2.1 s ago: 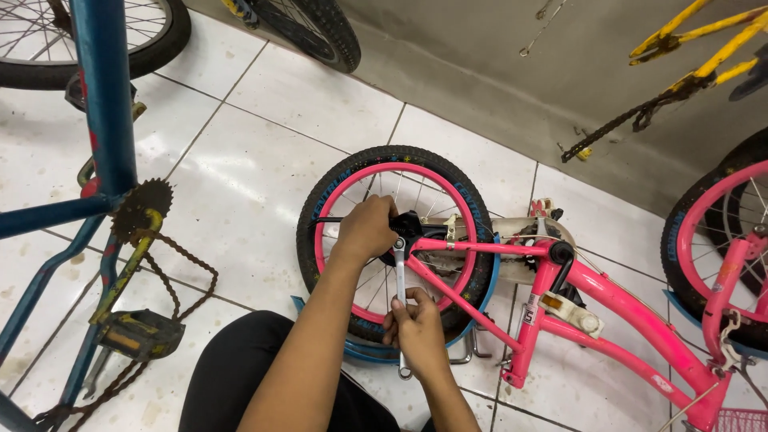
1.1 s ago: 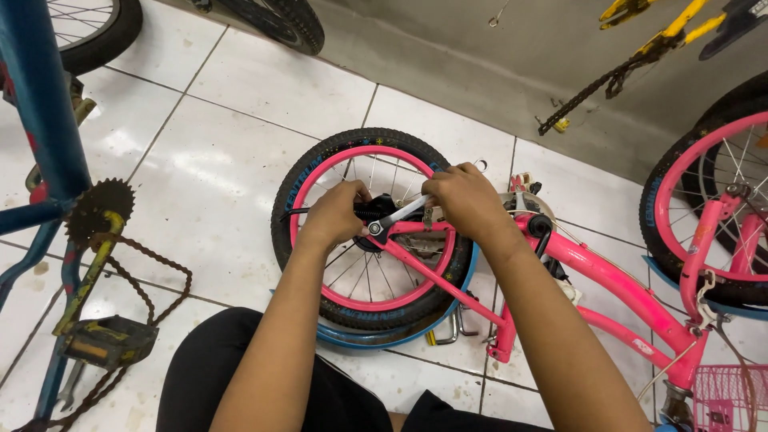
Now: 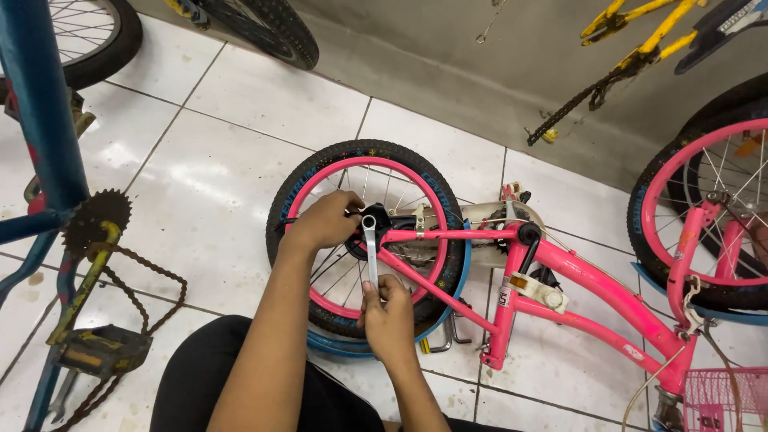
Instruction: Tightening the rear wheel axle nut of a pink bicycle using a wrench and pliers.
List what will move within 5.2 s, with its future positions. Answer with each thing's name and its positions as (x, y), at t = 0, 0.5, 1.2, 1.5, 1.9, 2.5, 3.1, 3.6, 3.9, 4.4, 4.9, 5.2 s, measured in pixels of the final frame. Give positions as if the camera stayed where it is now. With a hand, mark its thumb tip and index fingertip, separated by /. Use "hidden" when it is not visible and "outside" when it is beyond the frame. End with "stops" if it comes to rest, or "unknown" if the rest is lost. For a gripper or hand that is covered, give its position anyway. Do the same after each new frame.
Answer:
silver ring wrench: (373, 278) (365, 283) (366, 300) (393, 291) (425, 219) (431, 218) (386, 283) (371, 300) (367, 302) (357, 300) (425, 257) (421, 213)
left hand: (359, 215)/(363, 207) (367, 216)/(360, 204) (372, 229)/(362, 213) (368, 230)/(365, 209) (362, 235)/(367, 211) (370, 241)/(368, 214) (365, 230)/(365, 205) (369, 233)/(370, 209) (366, 231)/(367, 210) (363, 229)/(365, 212) (363, 234)/(368, 209) (362, 239)/(369, 210)
right hand: (367, 282)/(366, 295) (359, 284)/(360, 294) (358, 294)/(357, 299) (384, 290)/(389, 282) (433, 229)/(420, 217) (432, 227)/(426, 222) (383, 290)/(385, 294) (363, 296)/(366, 291) (358, 292)/(362, 288) (348, 293)/(350, 298) (428, 272)/(413, 251) (424, 217)/(412, 208)

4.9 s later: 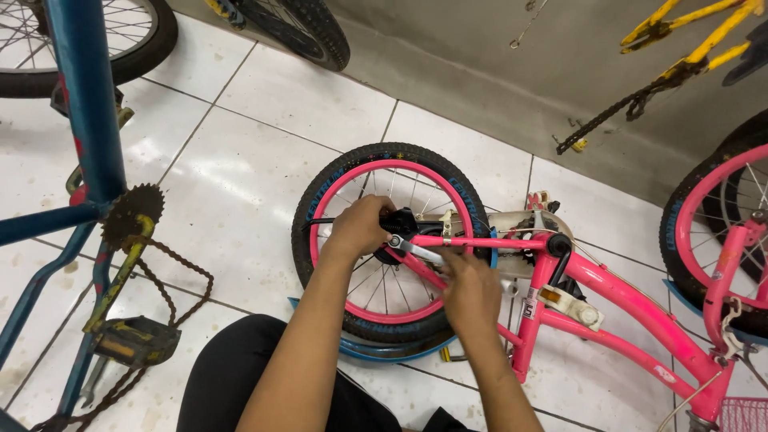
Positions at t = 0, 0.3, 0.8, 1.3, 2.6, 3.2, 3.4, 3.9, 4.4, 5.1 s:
silver ring wrench: (450, 264) (448, 220) (461, 233) (411, 298) (456, 248) (455, 224) (449, 219) (459, 218) (394, 306) (385, 306)
left hand: (389, 238)/(394, 213) (388, 244)/(396, 215) (393, 246)/(394, 217) (397, 231)/(391, 218) (385, 244)/(391, 217) (386, 251)/(392, 217) (385, 250)/(393, 217) (382, 245)/(392, 217) (390, 234)/(391, 215) (375, 233)/(392, 217)
right hand: (452, 279)/(438, 257) (451, 223)/(439, 214) (459, 239)/(452, 234) (405, 298)/(405, 299) (449, 254)/(445, 248) (453, 231)/(447, 228) (449, 223)/(445, 219) (460, 229)/(459, 220) (387, 303)/(392, 299) (378, 300)/(385, 299)

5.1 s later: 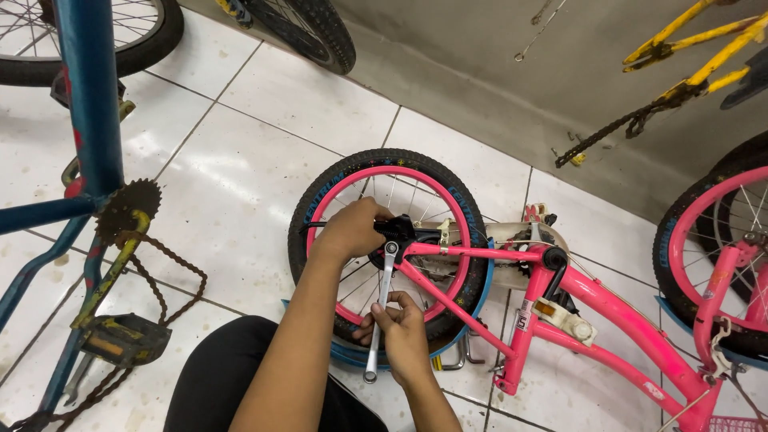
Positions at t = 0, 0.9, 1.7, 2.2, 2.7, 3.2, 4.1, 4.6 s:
silver ring wrench: (382, 310) (455, 242) (394, 311) (377, 310) (427, 295) (451, 229) (399, 313) (393, 312)
left hand: (375, 236)/(392, 221) (371, 251)/(390, 226) (383, 242)/(390, 207) (377, 239)/(387, 214) (385, 237)/(393, 227) (389, 248)/(391, 224) (391, 237)/(391, 214) (393, 245)/(395, 222)
right hand: (375, 304)/(383, 303) (449, 245)/(448, 238) (386, 307)/(387, 312) (370, 301)/(373, 305) (424, 296)/(428, 289) (455, 237)/(440, 226) (391, 306)/(399, 300) (383, 306)/(391, 303)

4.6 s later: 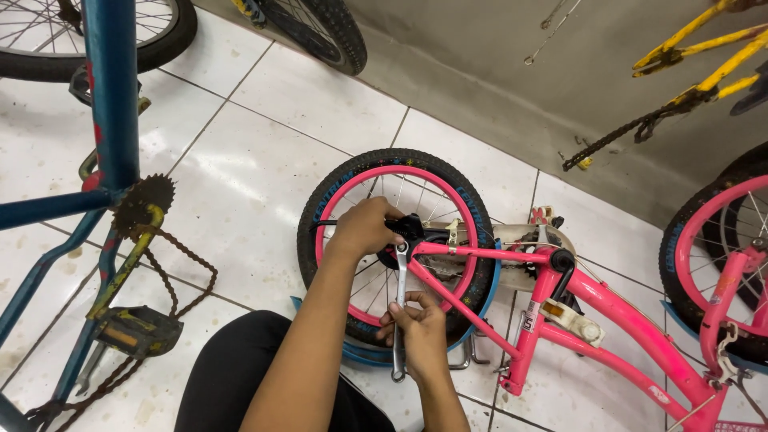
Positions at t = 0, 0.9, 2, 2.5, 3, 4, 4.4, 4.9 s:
silver ring wrench: (401, 310) (453, 275) (403, 317) (403, 310) (462, 253) (417, 304) (410, 312) (439, 292)
left hand: (403, 243)/(404, 221) (394, 240)/(398, 219) (376, 240)/(401, 217) (399, 237)/(402, 220) (404, 248)/(400, 223) (416, 204)/(405, 222) (418, 209)/(406, 219) (401, 225)/(408, 218)
right hand: (391, 304)/(399, 301) (449, 279)/(447, 267) (394, 315)/(396, 314) (394, 301)/(397, 300) (454, 257)/(450, 250) (409, 301)/(415, 296) (402, 302)/(407, 295) (436, 291)/(433, 284)

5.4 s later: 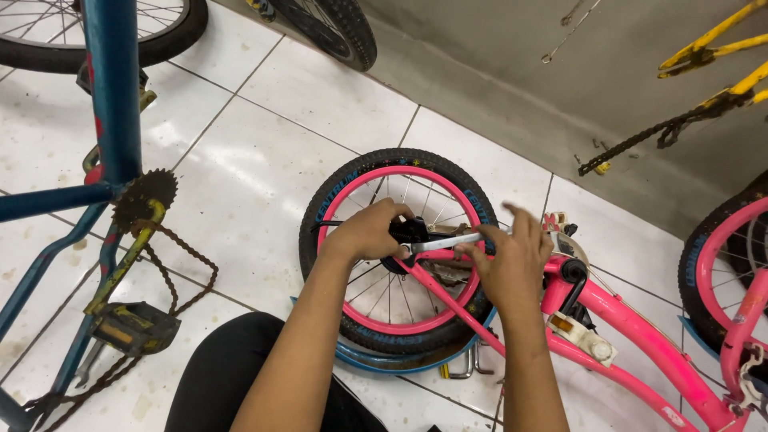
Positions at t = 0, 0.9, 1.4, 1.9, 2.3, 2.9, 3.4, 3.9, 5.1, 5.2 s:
silver ring wrench: (470, 239) (470, 286) (455, 289) (451, 287) (449, 290) (438, 297) (435, 308) (400, 325) (475, 268) (477, 270)
left hand: (404, 255)/(411, 224) (397, 271)/(407, 255) (402, 262)/(406, 255) (397, 268)/(387, 261) (400, 255)/(393, 250) (408, 253)/(401, 246) (403, 254)/(403, 260) (407, 261)/(396, 262) (419, 255)/(415, 250) (432, 263)/(427, 249)
right hand: (460, 248)/(478, 231) (467, 288)/(460, 307) (454, 288)/(448, 307) (448, 288)/(442, 308) (446, 291)/(443, 313) (433, 298)/(434, 315) (426, 307)/(427, 325) (392, 304)/(383, 321) (464, 270)/(467, 266) (465, 275)/(470, 272)

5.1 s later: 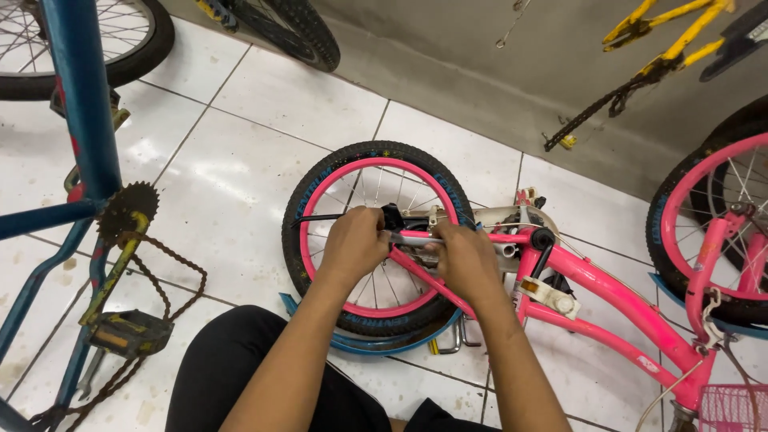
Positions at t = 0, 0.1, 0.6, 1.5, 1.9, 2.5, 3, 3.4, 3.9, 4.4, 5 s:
silver ring wrench: (442, 242) (442, 243) (583, 369) outside outside outside outside outside outside (441, 361) (414, 314)
orange-handled pliers: hidden hidden outside outside outside outside outside outside outside (575, 429) (470, 359)
left hand: (385, 235)/(381, 231) (396, 240)/(391, 228) (544, 378)/(540, 354) outside outside outside outside outside outside (433, 370)/(399, 363) (399, 316)/(393, 313)
right hand: (431, 245)/(434, 242) (431, 249)/(436, 246) (553, 359)/(550, 361) outside outside outside outside outside outside outside (454, 383)/(462, 381)

